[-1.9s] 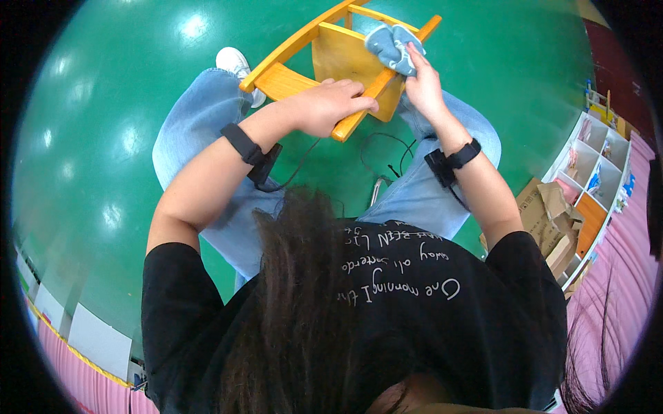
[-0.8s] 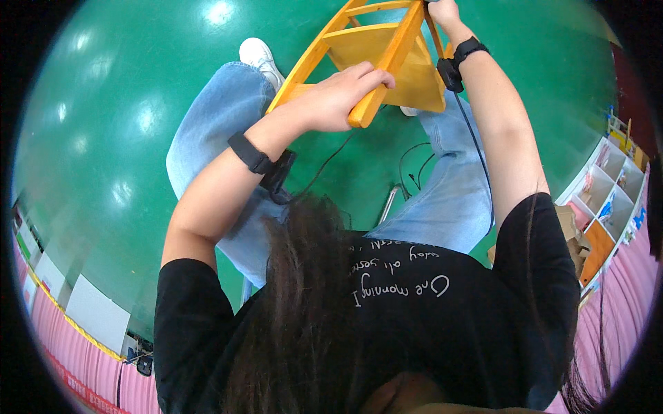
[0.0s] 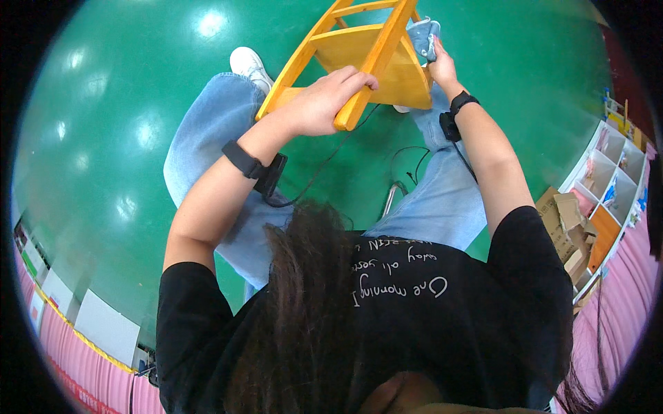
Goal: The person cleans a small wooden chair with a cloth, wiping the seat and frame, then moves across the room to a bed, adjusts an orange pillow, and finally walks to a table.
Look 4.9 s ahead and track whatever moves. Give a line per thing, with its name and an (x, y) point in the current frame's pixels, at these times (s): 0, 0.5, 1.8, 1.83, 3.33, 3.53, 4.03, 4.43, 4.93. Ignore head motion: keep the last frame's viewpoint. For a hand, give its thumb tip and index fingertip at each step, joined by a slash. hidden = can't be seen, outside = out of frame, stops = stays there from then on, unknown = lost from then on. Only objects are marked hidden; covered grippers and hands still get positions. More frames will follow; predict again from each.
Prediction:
small wooden chair: (359, 55) (356, 65) (367, 72) (367, 72) (362, 57) (366, 51) (363, 24) (362, 20) (361, 31)
blue-grey cloth: (423, 38) (428, 59) (455, 58) (453, 60) (439, 37) (446, 35) (426, 57) (414, 60) (377, 79)
left hand: (345, 116)/(372, 89) (343, 121)/(372, 100) (329, 70)/(352, 33) (327, 68)/(349, 30) (309, 84)/(301, 41) (314, 70)/(309, 25) (312, 18)/outside (312, 14)/outside (319, 43)/(311, 27)
right hand: (435, 59)/(434, 35) (435, 78)/(436, 62) (447, 73)/(451, 61) (444, 74)/(447, 62) (432, 44)/(432, 38) (440, 39)/(441, 33) (424, 62)/(424, 55) (415, 65)/(414, 60) (374, 70)/(369, 60)

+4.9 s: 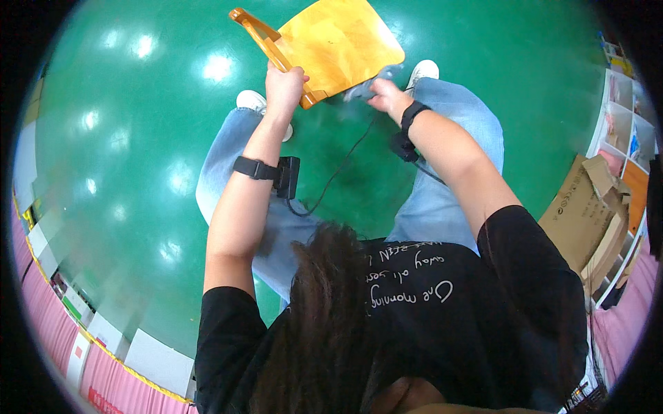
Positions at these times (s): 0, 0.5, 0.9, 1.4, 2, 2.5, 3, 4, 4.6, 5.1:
small wooden chair: (329, 50) (329, 50) (323, 39) (337, 48) (327, 41) (321, 43) (334, 47) (230, 114) (176, 224) (170, 212)
blue-grey cloth: (368, 88) (349, 96) (326, 84) (325, 80) (331, 84) (359, 69) (442, 98) (455, 121) outside outside
left hand: (296, 71)/(288, 59) (303, 64)/(295, 53) (292, 55)/(286, 50) (282, 44)/(303, 51) (285, 50)/(292, 56) (284, 42)/(279, 45) (301, 62)/(296, 46) (234, 155)/(232, 163) (181, 212)/(198, 219) (162, 240)/(169, 223)
right hand: (362, 80)/(356, 72) (349, 94)/(341, 85) (333, 99)/(320, 82) (338, 95)/(328, 83) (335, 92)/(323, 88) (372, 81)/(365, 71) (453, 112)/(450, 98) (455, 129)/(457, 123) outside outside

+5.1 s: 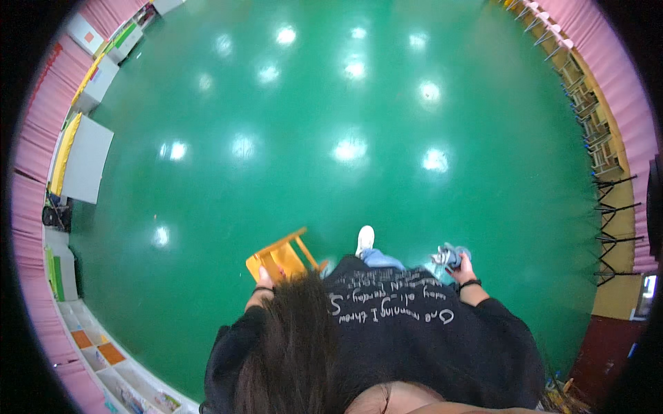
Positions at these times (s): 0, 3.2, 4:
small wooden chair: (282, 261) (229, 51) (214, 32)
blue-grey cloth: (451, 256) (308, 5) outside
left hand: (260, 258)/(275, 262) (222, 53)/(229, 50) (210, 35)/(214, 32)
right hand: (460, 250)/(453, 250) (309, 2)/(311, 5) outside

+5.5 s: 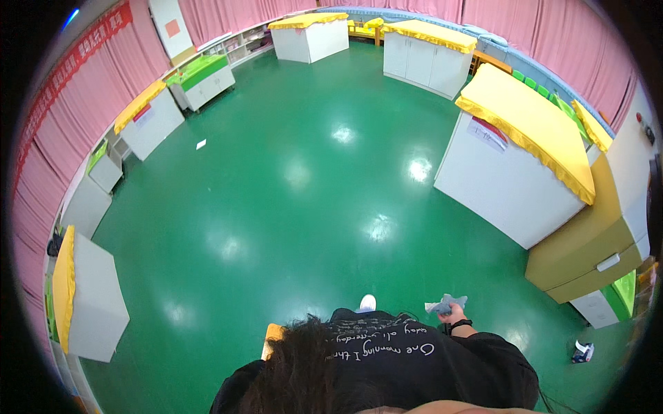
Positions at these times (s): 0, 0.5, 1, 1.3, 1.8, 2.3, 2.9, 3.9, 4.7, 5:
small wooden chair: (273, 336) (313, 243) (323, 183) (336, 154) (362, 121) (368, 96) (399, 78) (443, 70) (470, 71) (476, 72)
blue-grey cloth: (445, 304) (451, 236) (457, 191) (455, 161) (433, 108) (450, 88) (464, 76) (479, 62) (490, 66) (497, 72)
left hand: (283, 327)/(290, 330) (305, 248)/(312, 251) (333, 182)/(338, 186) (348, 154)/(353, 156) (358, 121)/(363, 122) (375, 96)/(378, 97) (399, 78)/(401, 79) (445, 72)/(444, 73) (470, 71)/(468, 71) (475, 72)/(473, 72)
right hand: (451, 303)/(447, 305) (455, 235)/(451, 239) (461, 190)/(457, 195) (456, 158)/(455, 162) (435, 107)/(435, 110) (451, 88)/(452, 90) (464, 76)/(465, 78) (479, 61)/(481, 63) (490, 66)/(491, 68) (498, 71)/(499, 73)

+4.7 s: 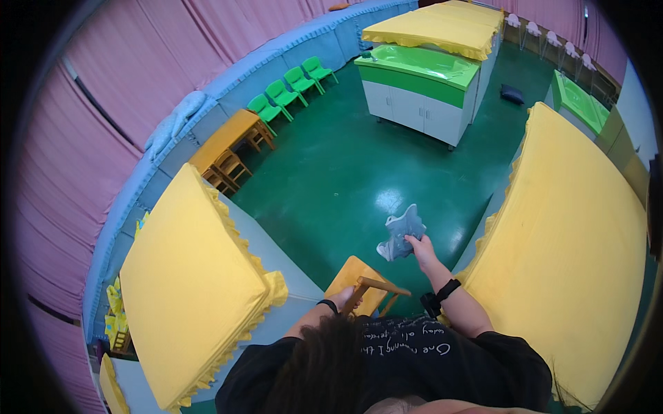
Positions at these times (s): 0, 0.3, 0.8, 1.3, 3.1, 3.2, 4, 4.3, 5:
small wooden chair: (358, 287) (342, 255) (303, 218) (284, 180) (239, 131) (240, 131) (241, 141) (244, 142) (246, 144)
blue-grey cloth: (401, 232) (416, 210) (432, 176) (390, 104) (297, 69) (297, 68) (277, 82) (276, 85) (275, 87)
left hand: (355, 286)/(360, 297) (343, 256)/(347, 267) (314, 226)/(316, 235) (291, 190)/(294, 196) (251, 137)/(251, 141) (251, 136)/(252, 140) (250, 142)/(251, 148) (254, 143)/(255, 150) (250, 152)/(253, 156)
right hand: (406, 236)/(405, 233) (422, 211)/(424, 208) (436, 173)/(440, 171) (391, 101)/(394, 102) (296, 65)/(300, 67) (295, 65)/(300, 67) (274, 78)/(279, 79) (273, 79)/(278, 80) (273, 83)/(277, 83)

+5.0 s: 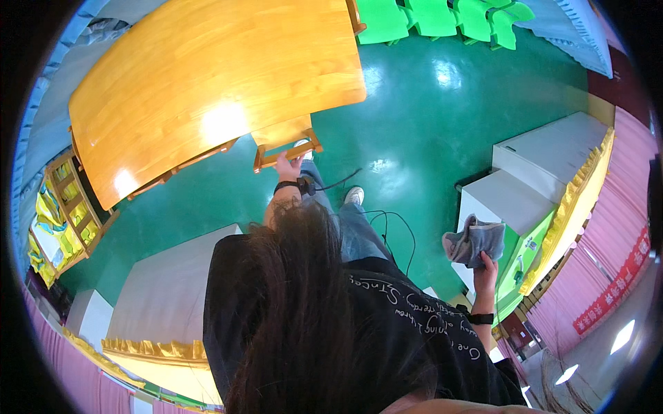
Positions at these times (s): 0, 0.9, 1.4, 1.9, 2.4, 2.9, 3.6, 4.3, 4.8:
small wooden chair: (283, 139) (285, 129) (282, 128) (295, 126) hidden hidden hidden hidden hidden
blue-grey cloth: (473, 242) (471, 235) (471, 235) (497, 248) (531, 222) (553, 189) (580, 161) (595, 128) (598, 120)
left hand: (283, 151)/(281, 149) (288, 130)/(285, 124) (283, 128)/(286, 121) (338, 131)/(336, 133) (453, 83)/(450, 83) (461, 70)/(455, 72) (520, 65)/(517, 65) (560, 52)/(559, 53) (589, 59)/(588, 59)
right hand: (484, 254)/(485, 244) (482, 246)/(482, 240) (480, 249)/(481, 242) (499, 257)/(499, 252) (531, 228)/(528, 225) (554, 195)/(551, 193) (581, 165)/(579, 164) (597, 131)/(595, 130) (600, 122)/(598, 122)

